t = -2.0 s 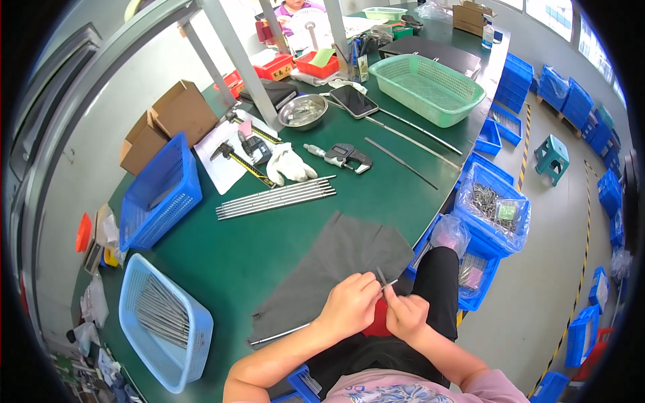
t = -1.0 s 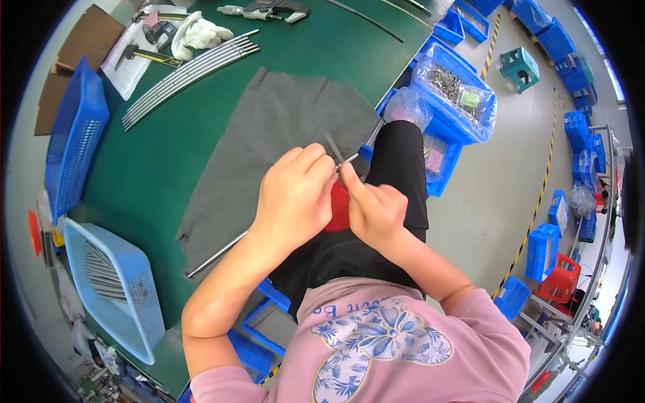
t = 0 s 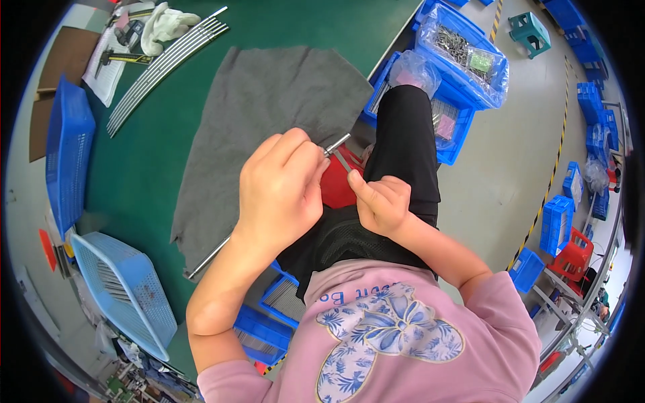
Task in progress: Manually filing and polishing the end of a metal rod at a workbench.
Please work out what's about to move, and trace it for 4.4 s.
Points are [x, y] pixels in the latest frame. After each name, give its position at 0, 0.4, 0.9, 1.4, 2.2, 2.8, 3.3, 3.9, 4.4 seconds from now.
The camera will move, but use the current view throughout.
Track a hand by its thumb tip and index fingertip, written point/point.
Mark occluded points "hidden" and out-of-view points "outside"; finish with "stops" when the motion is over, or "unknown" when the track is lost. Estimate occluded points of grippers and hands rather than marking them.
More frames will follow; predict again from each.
small flat metal file: [350, 170] [325, 146] [333, 157] [367, 178] [347, 168] [360, 167] [339, 137] [347, 152] [330, 132]
left hand: [317, 161]/[313, 164] [313, 164]/[307, 165] [313, 164]/[308, 166] [309, 165]/[309, 159] [313, 159]/[310, 155] [328, 169]/[321, 171] [322, 160]/[318, 161] stops
right hand: [362, 187]/[348, 169] [343, 170]/[327, 149] [343, 176]/[332, 156] [376, 201]/[371, 180] [374, 205]/[349, 172] [383, 204]/[356, 169] [368, 184]/[338, 146] [377, 194]/[348, 155] [363, 189]/[337, 147]

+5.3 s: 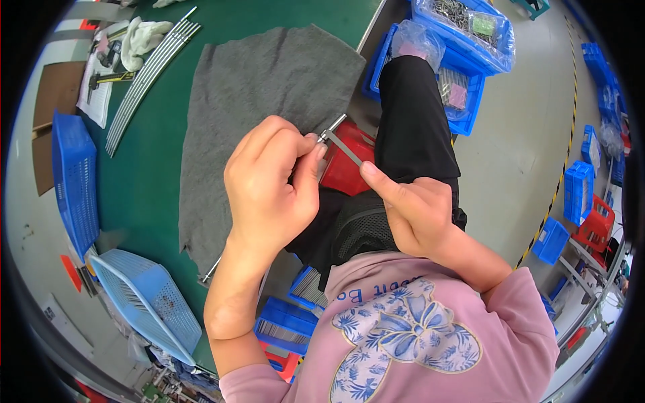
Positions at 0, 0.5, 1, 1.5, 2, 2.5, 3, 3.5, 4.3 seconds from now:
small flat metal file: [359, 162] [320, 123] [358, 159] [338, 144] [321, 123] [349, 151] [331, 130] [385, 135] [403, 126]
right hand: [389, 199]/[363, 165] [359, 164]/[327, 130] [393, 194]/[360, 163] [388, 189]/[348, 153] [370, 169]/[329, 131] [392, 188]/[358, 156] [377, 175]/[342, 138] [410, 154]/[374, 125] [437, 156]/[409, 128]

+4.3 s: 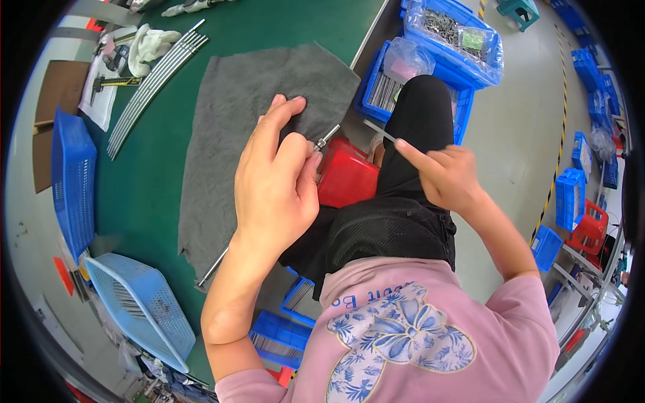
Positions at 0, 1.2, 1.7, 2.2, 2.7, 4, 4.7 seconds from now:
long steel rod: [262, 205] [268, 205] [217, 196] [162, 276] [187, 237] [258, 198] [259, 202]
small flat metal file: [393, 139] [364, 162] [378, 142] [327, 177] [346, 194] [349, 154] [343, 145]
left hand: [307, 157]/[303, 156] [314, 154]/[307, 154] [223, 160]/[210, 155] [76, 319]/[63, 301] [94, 270]/[86, 256] [312, 158]/[306, 155] [325, 154]/[312, 155]
right hand: [426, 167]/[399, 140] [389, 192]/[367, 165] [391, 169]/[387, 126] [341, 207]/[326, 191] [353, 216]/[346, 227] [359, 175]/[356, 189] [361, 178]/[348, 157]

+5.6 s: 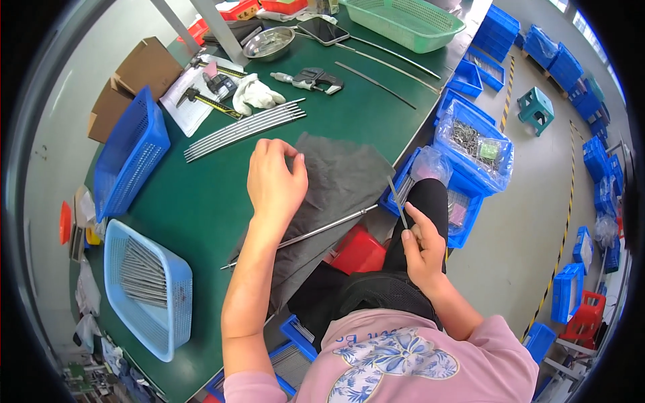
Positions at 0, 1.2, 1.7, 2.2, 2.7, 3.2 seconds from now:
small flat metal file: [401, 210] [333, 147] [338, 154] [369, 155] [425, 174] [423, 167]
grey cloth: [312, 207] [307, 216] [306, 226] [306, 224] [316, 209] [316, 209]
left hand: [299, 158]/[292, 155] [326, 157]/[327, 148] [328, 165]/[326, 161] [328, 156]/[324, 157] [308, 143]/[295, 149] [338, 227]/[337, 225]
right hand: [405, 232]/[409, 202] [334, 147]/[332, 154] [344, 164]/[350, 159] [383, 158]/[382, 154] [420, 191]/[420, 183] [420, 183]/[420, 178]

